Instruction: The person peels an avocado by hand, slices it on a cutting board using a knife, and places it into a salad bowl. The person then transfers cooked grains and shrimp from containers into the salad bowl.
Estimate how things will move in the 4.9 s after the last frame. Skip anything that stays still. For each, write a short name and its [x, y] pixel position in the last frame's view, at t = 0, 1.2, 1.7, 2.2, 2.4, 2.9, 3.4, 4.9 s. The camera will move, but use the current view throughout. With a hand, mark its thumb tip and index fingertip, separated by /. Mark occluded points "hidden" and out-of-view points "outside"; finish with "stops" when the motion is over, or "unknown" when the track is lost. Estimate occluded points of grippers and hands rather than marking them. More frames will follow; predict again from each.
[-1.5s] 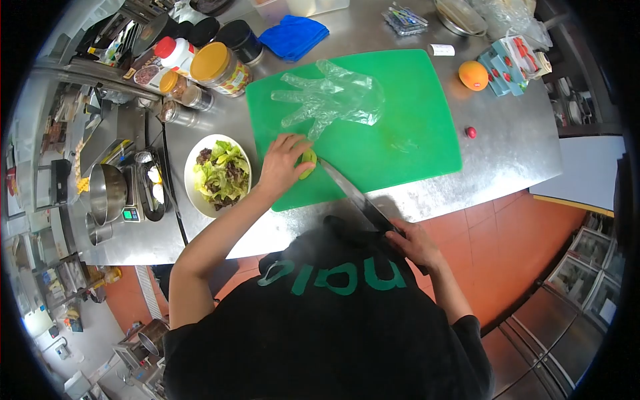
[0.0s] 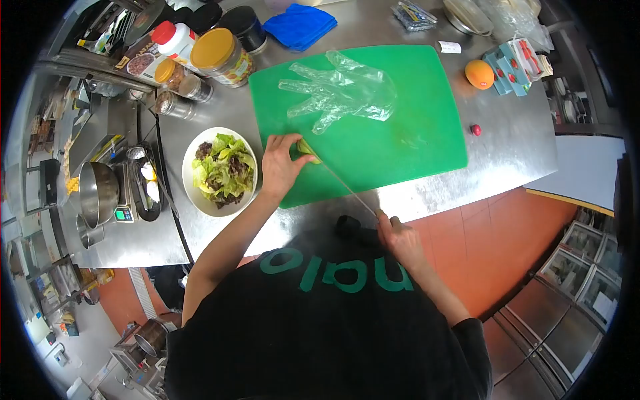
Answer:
left hand: [310, 159]/[299, 137] [307, 157]/[304, 141] [306, 158]/[305, 142] [308, 155]/[311, 142] [308, 159]/[312, 150] [307, 158]/[311, 150] [305, 159]/[311, 143] [302, 157]/[308, 151]
right hand: [381, 224]/[381, 210] [367, 233]/[366, 218] [369, 222]/[369, 214] [367, 220]/[370, 215] [365, 221]/[369, 216] [365, 226]/[369, 216] [368, 233]/[372, 220] [364, 223]/[367, 216]

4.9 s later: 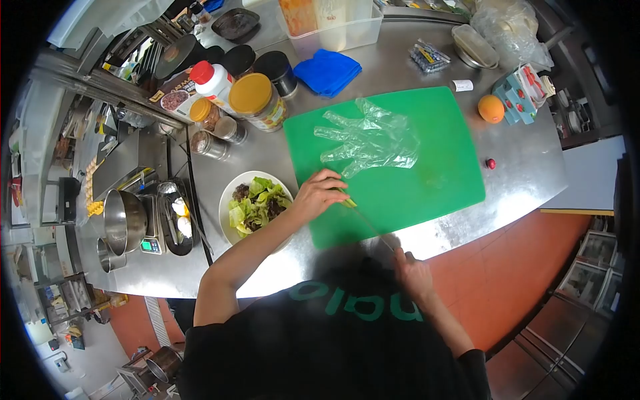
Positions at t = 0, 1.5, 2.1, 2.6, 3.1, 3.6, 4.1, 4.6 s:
chef's knife with black handle: [377, 230] [376, 234] [394, 251] [442, 150] stops
clear disposable plastic glove: [373, 140] [373, 140] [373, 140] [373, 140] [373, 140] [373, 140] [373, 140] [365, 129]
left hand: [340, 202]/[346, 196] [337, 203]/[344, 190] [341, 205]/[348, 195] [364, 215]/[363, 185] [472, 173]/[461, 165] [456, 241]/[450, 234] [432, 221]/[417, 215] [375, 140]/[374, 146]
right hand: [396, 260]/[398, 253] [397, 261]/[399, 254] [415, 279]/[418, 269] [450, 190]/[455, 170] [500, 190]/[502, 180] [497, 149]/[496, 137] [492, 116]/[500, 100] [455, 182]/[459, 147]

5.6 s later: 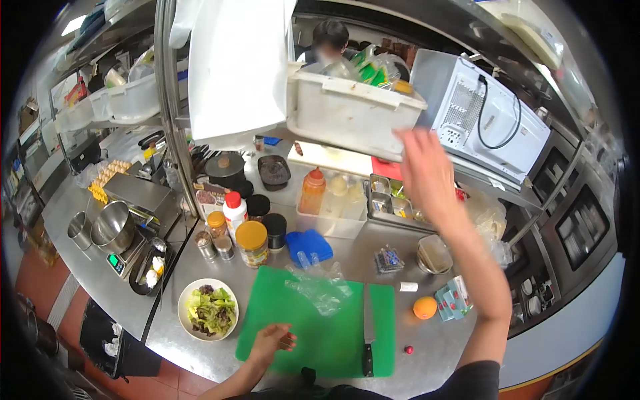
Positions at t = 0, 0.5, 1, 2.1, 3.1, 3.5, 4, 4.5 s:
clear jar with pale lid: hidden hidden [311, 211] [234, 270] stops
stainless steel fridge door: hidden hidden hidden hidden [427, 373] outside outside outside
left hand: [286, 329]/[290, 330] [264, 339]/[270, 337] [267, 343]/[274, 343] [308, 281]/[308, 263] [411, 373]/[419, 359] [442, 361]/[450, 350] [445, 366]/[450, 348] [442, 362]/[450, 346]
right hand: [408, 160]/[401, 135] [327, 70]/[349, 59] [298, 244]/[284, 192] [398, 105]/[412, 92] [397, 369]/[397, 366] outside [424, 372]/[421, 369] [430, 347]/[424, 352]

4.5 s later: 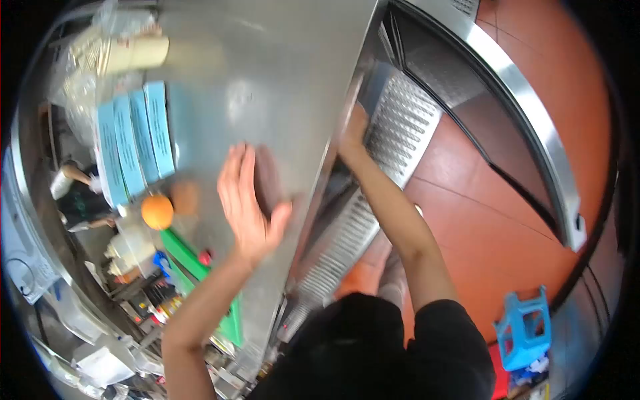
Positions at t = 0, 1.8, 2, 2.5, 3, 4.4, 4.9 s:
clear disposable plastic glove: [185, 281] [185, 281] [185, 281] [185, 281] [185, 281] [186, 364] [165, 364]
square steel pan of cooked grains: hidden [207, 391] outside outside outside [183, 313] [182, 314]
sheet of clear cling film: hidden outside outside outside outside [200, 326] [210, 321]
left hand: [294, 202]/[248, 150] outside outside outside outside [174, 337]/[182, 321] [158, 352]/[152, 348]
right hand: [328, 101]/[342, 113] outside outside outside outside [173, 369]/[182, 371] [163, 377]/[170, 377]

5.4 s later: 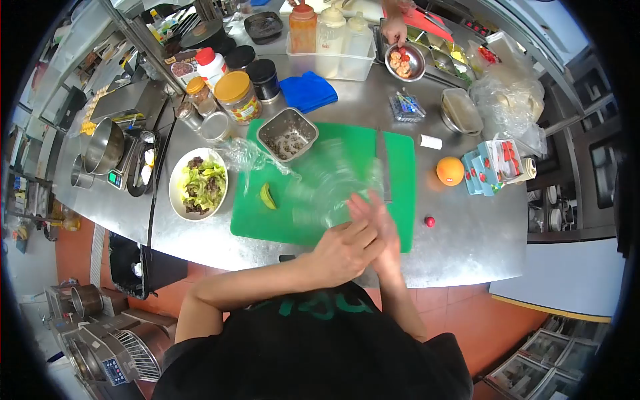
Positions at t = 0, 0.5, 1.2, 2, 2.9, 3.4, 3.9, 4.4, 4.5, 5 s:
clear disposable plastic glove: [338, 190] [353, 197] [314, 146] [314, 153] [200, 121] [210, 170] [200, 161] [189, 158] [196, 161] [198, 242]
square steel pan of cooked grains: [287, 135] [287, 135] [302, 132] [292, 145] [231, 256] [203, 268] [199, 265] [185, 260] [183, 256] [177, 240]
left hand: [367, 249]/[373, 243] [336, 277]/[345, 271] [280, 125]/[278, 123] [269, 132]/[262, 132] [200, 247]/[203, 247] [177, 265]/[181, 263] [174, 262]/[176, 262] [164, 260]/[165, 260] [164, 258]/[164, 259] [160, 245]/[158, 242]
right hand: [386, 209]/[367, 195] [383, 181]/[362, 153] [295, 142]/[298, 145] [283, 133]/[283, 135] [157, 122]/[161, 120] [178, 165]/[180, 160] [169, 165]/[169, 161] [155, 166]/[154, 160] [167, 171]/[165, 164] [173, 256]/[175, 254]

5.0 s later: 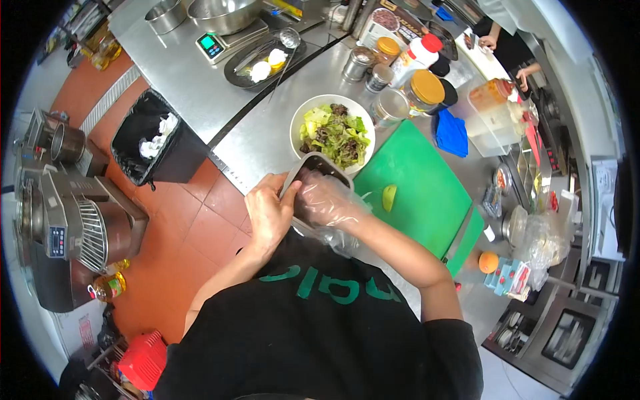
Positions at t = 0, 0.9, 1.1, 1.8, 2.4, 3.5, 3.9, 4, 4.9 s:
clear disposable plastic glove: [330, 205] [379, 143] [370, 121] [352, 121] [325, 144] [354, 122] [367, 117] [367, 127] [383, 161]
square steel pan of cooked grains: [316, 190] [304, 202] [293, 199] [274, 189] [291, 116] [251, 135] [261, 133] stops
sheet of clear cling film: [346, 204] [346, 204] [346, 204] [346, 204] [346, 204] [346, 204] [346, 204] [341, 210] [265, 129]
left hand: [296, 184]/[290, 176] [282, 190]/[275, 186] [273, 188]/[265, 184] [253, 182]/[246, 178] [263, 106]/[258, 97] [233, 135]/[224, 136] [328, 234]/[322, 205] [353, 250]/[355, 221] [258, 107]/[255, 103]
right hand: [300, 205]/[299, 202] [363, 122]/[364, 117] [345, 104]/[344, 99] [326, 104]/[317, 90] [300, 151]/[293, 142] [332, 105]/[332, 96] [346, 104]/[354, 92] [341, 109]/[348, 96] [368, 127]/[365, 121]

